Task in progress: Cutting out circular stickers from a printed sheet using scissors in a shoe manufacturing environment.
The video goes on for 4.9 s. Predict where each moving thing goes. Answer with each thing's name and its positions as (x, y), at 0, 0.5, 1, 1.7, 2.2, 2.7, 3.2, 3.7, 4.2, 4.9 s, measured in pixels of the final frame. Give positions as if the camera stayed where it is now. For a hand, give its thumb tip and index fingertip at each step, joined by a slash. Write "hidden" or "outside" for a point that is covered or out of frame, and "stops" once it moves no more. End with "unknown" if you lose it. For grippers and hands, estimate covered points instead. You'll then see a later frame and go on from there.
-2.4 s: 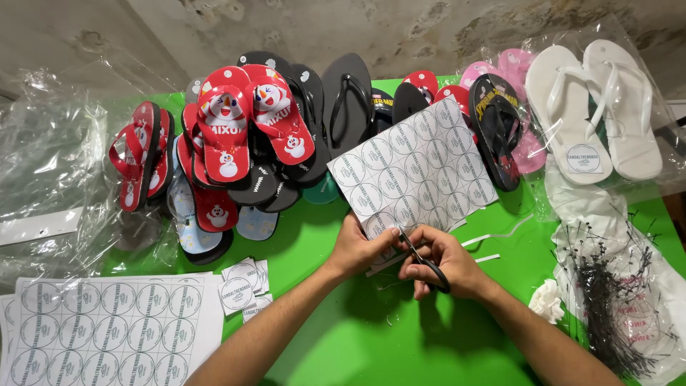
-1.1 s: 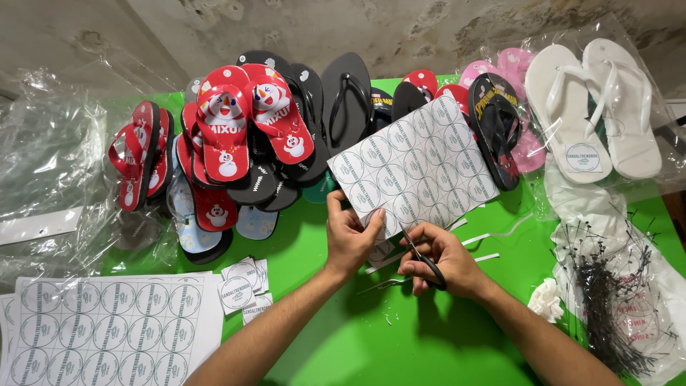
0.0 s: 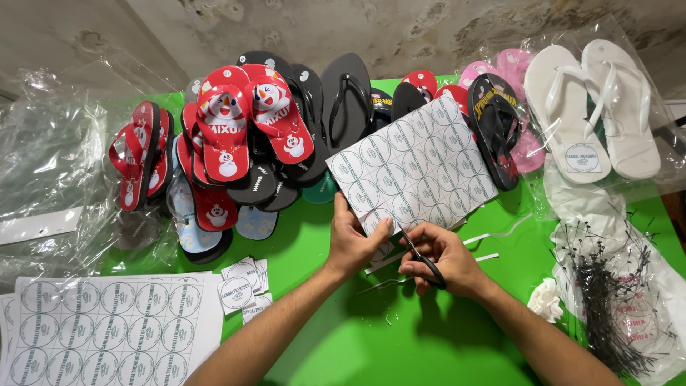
left hand: (388, 217)/(364, 195) (391, 218)/(366, 196) (391, 223)/(367, 200) (391, 223)/(367, 200) (388, 221)/(367, 197) (388, 220)/(367, 200) (390, 223)/(370, 202) (390, 222)/(370, 203) (396, 223)/(377, 202) (401, 223)/(384, 205)

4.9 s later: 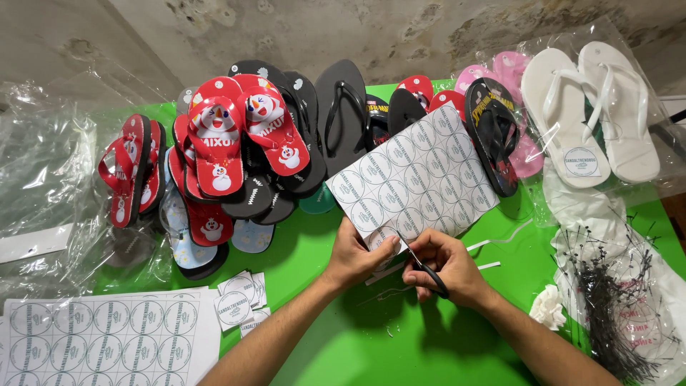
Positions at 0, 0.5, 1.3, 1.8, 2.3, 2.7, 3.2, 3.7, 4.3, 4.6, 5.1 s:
left hand: (400, 235)/(383, 217) (398, 234)/(381, 225) (382, 226)/(388, 238) (386, 226)/(393, 236) (385, 225)/(392, 235) (385, 225)/(392, 236) (386, 228)/(394, 235) (389, 228)/(395, 239) stops

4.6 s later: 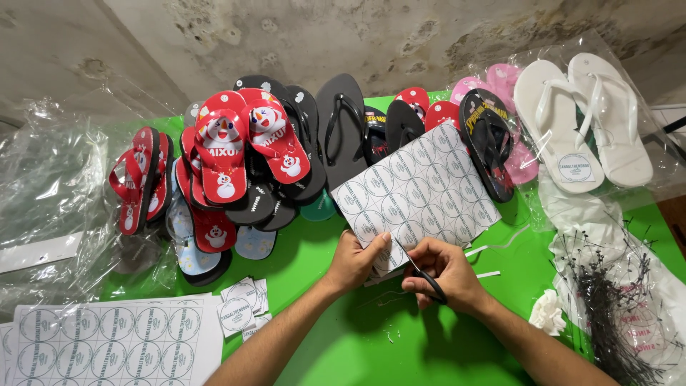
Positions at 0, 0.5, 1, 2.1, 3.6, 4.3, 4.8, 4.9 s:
single cut-out sticker: (391, 257) (392, 260) (392, 259) (394, 262) (387, 259) (385, 259) (378, 266) (378, 266)
left hand: (387, 233)/(393, 243) (388, 237)/(394, 243) (387, 236)/(392, 241) (389, 239)/(394, 244) (387, 242)/(389, 247) (385, 248)/(388, 241) (382, 233)/(374, 247) (383, 235)/(375, 249)

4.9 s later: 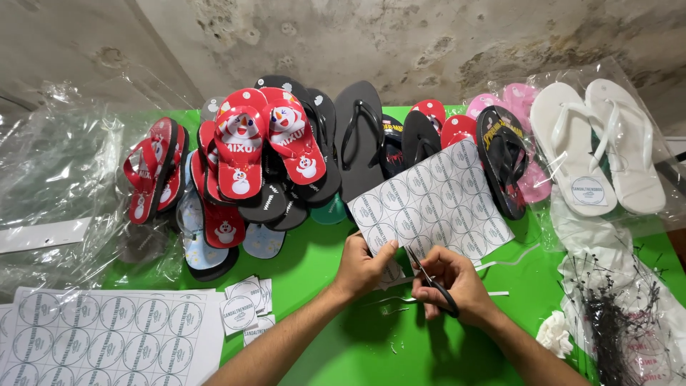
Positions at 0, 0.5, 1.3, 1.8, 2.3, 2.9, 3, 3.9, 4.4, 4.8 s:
left hand: (395, 243)/(387, 256) (399, 246)/(397, 259) (401, 248)/(403, 258) (401, 248)/(402, 256) (399, 248)/(399, 257) (396, 242)/(399, 253) (397, 243)/(401, 254) (404, 245)/(411, 249) stops
right hand: (417, 296)/(426, 275) (415, 294)/(418, 271) (417, 293)/(417, 267) (419, 290)/(417, 266) (417, 294)/(415, 269) (413, 297)/(415, 272) (413, 298)/(415, 273) (413, 300)/(414, 278) stops

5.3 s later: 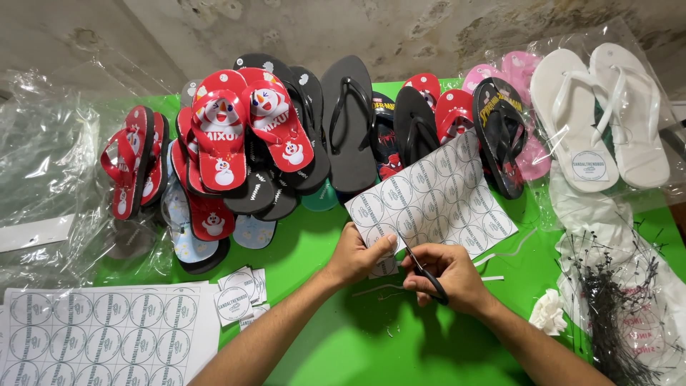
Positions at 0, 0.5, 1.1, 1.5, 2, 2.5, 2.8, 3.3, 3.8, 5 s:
printed sticker sheet: (432, 202) (433, 203) (435, 205) (434, 206) (434, 206) (436, 206) (435, 206) (442, 215) stops
left hand: (395, 234)/(396, 244) (394, 234)/(393, 245) (397, 234)/(400, 241) (395, 233)/(397, 243) (396, 234)/(395, 247) (392, 230)/(392, 244) (394, 229)/(395, 241) (397, 237)/(398, 244) (395, 239)/(391, 244) (391, 236)/(382, 247)

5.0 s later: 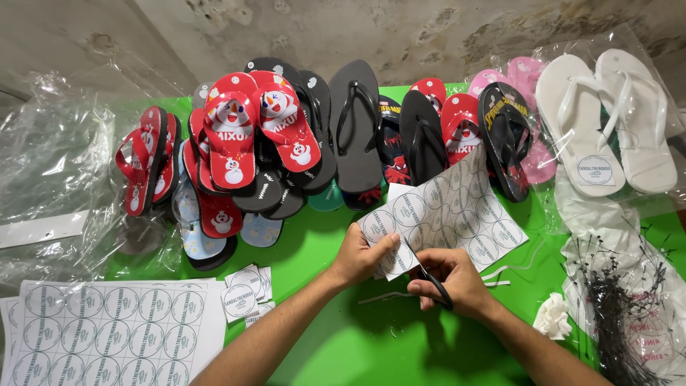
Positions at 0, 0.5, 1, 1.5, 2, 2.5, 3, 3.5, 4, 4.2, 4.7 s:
printed sticker sheet: (445, 216) (443, 216) (444, 215) (444, 216) (445, 216) (445, 216) (444, 216) (447, 217) (446, 209) (424, 189) (370, 140)
left hand: (396, 236)/(387, 247) (396, 235)/(391, 244) (396, 235)/(388, 247) (395, 235)/(385, 248) (397, 237)/(391, 247) (397, 237)/(389, 247) (396, 236)/(390, 246) (395, 237)/(387, 247) (385, 224)/(383, 228) (368, 218)/(368, 224) (338, 212)/(330, 202)
right hand: (408, 291)/(408, 276) (406, 290)/(408, 274) (406, 291)/(411, 277) (406, 290)/(412, 277) (406, 287)/(409, 277) (406, 289)/(408, 275) (406, 288)/(407, 274) (406, 287)/(412, 277) (402, 289)/(408, 274) (406, 282)/(416, 272) (409, 272)/(418, 263)

